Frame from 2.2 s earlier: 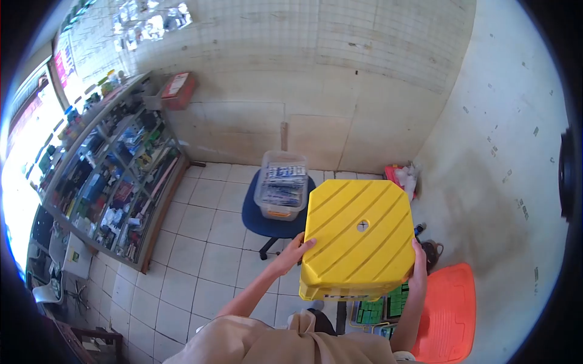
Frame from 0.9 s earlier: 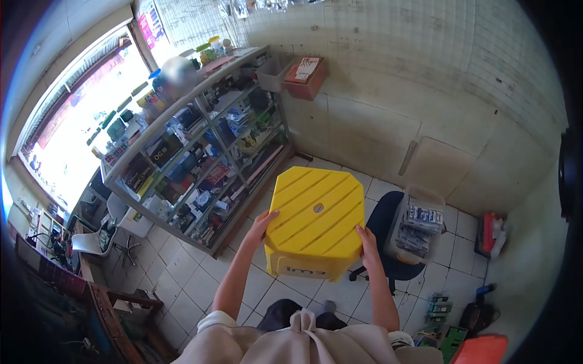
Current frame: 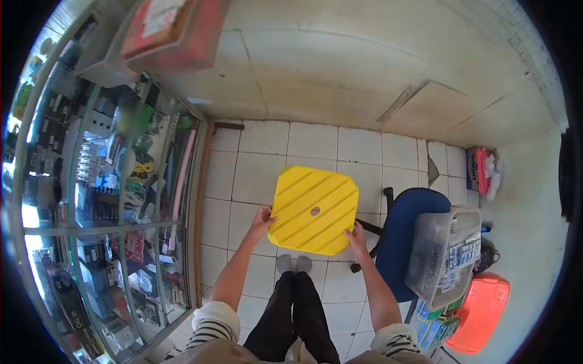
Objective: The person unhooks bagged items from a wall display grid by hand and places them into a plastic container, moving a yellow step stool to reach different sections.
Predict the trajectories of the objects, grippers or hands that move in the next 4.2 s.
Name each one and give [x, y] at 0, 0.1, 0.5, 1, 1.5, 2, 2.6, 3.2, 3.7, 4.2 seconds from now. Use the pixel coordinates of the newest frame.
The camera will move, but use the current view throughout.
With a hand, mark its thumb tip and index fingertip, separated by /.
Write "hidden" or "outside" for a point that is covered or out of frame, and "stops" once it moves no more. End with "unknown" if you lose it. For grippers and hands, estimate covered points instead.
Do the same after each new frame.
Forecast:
left hand: [278, 218]/[271, 211] [279, 219]/[273, 212] [281, 222]/[277, 217] [254, 289]/[252, 287] [298, 194]/[295, 193] [498, 65]/[493, 77] unknown
right hand: [345, 230]/[352, 221] [345, 228]/[352, 219] [345, 230]/[353, 223] [364, 277]/[355, 276] [384, 170]/[378, 167] [488, 73]/[474, 75] unknown

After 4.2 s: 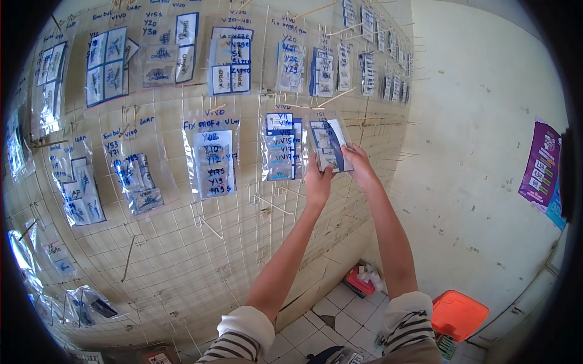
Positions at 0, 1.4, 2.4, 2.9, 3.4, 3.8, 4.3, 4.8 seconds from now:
clear parts bag with navy and white card: [329, 144] [358, 149] [358, 152] [371, 175] [399, 293] outside outside [353, 361]
left hand: [331, 166]/[316, 153] [355, 175]/[355, 151] [352, 180]/[349, 156] [357, 201]/[347, 178] [379, 282]/[370, 263] outside [355, 359]/[364, 359] [351, 361]/[343, 356]
right hand: [343, 147]/[339, 145] [350, 109]/[345, 107] [355, 115]/[353, 113] [388, 127]/[385, 120] [429, 295]/[429, 290] outside outside outside

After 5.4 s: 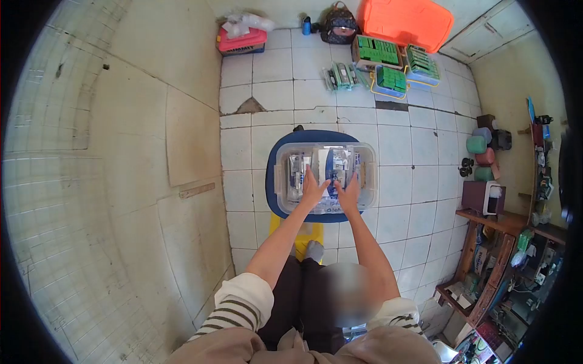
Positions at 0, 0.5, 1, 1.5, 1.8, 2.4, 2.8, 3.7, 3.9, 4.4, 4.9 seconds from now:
left hand: [329, 181]/[309, 164] [241, 290]/[229, 278] outside unknown
right hand: [335, 181]/[354, 170] [363, 279]/[373, 268] [105, 349]/[114, 342] unknown

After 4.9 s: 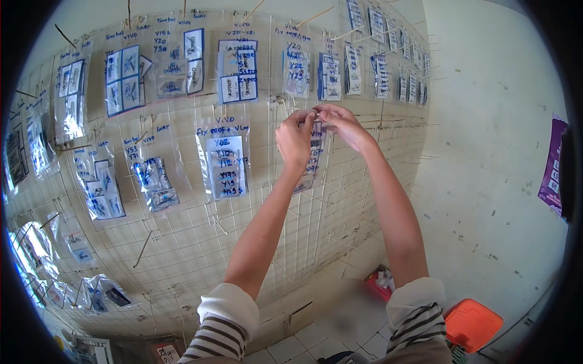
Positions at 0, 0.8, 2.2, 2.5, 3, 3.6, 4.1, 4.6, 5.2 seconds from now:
clear parts bag labeled Vivo V15/V17: [312, 153] [326, 161] outside outside outside outside outside hidden hidden
left hand: [311, 114]/[307, 114] [320, 120]/[320, 117] outside outside outside outside/[356, 363] outside [268, 349]/[274, 339] [205, 188]/[192, 172]
right hand: [321, 112]/[314, 109] [330, 117]/[331, 113] outside outside outside outside outside [324, 328]/[323, 328] [237, 145]/[261, 137]

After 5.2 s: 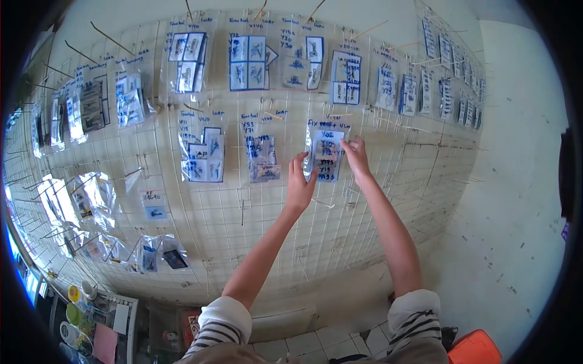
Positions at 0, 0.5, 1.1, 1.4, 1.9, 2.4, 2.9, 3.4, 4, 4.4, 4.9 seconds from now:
clear parts bag labeled Vivo Flx onof + Vlm: [325, 150] [333, 155] [338, 156] [346, 162] [348, 160] [344, 160] [342, 154] [353, 158] [426, 188] [453, 328] outside
left hand: [314, 169]/[305, 153] [324, 161]/[309, 145] [328, 164]/[317, 143] [341, 172]/[330, 145] [343, 169]/[330, 144] [331, 128]/[328, 123] [343, 113]/[341, 114] [344, 117]/[342, 117] [413, 138]/[411, 134] [448, 323]/[454, 297] outside
right hand: [342, 139]/[357, 136] [346, 129]/[347, 130] [349, 108]/[348, 105] [350, 113]/[348, 111] [348, 111]/[343, 111] [349, 110]/[344, 113] [349, 112]/[347, 113] [349, 116]/[359, 112] [435, 201]/[463, 174] [460, 331]/[476, 328] outside

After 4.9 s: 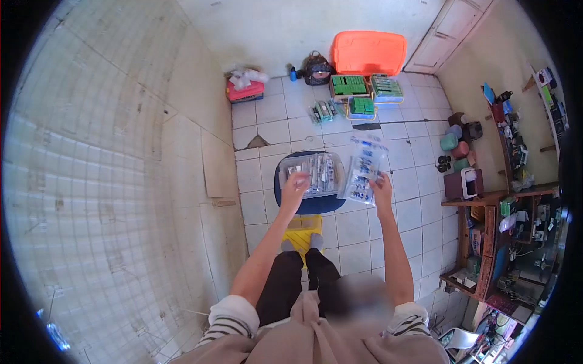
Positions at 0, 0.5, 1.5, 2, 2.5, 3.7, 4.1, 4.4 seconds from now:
clear parts bag labeled Vivo Flx onof + Vlm: [363, 171] [332, 172] [307, 173] [312, 172] [315, 174] hidden hidden hidden
left hand: [309, 183]/[307, 176] [305, 182]/[300, 179] [307, 172]/[297, 168] [315, 175]/[297, 166] [284, 227]/[268, 218] unknown
right hand: [368, 182]/[375, 172] [337, 179]/[340, 175] [309, 176]/[322, 165] [313, 175]/[324, 166] [330, 208]/[339, 199] unknown

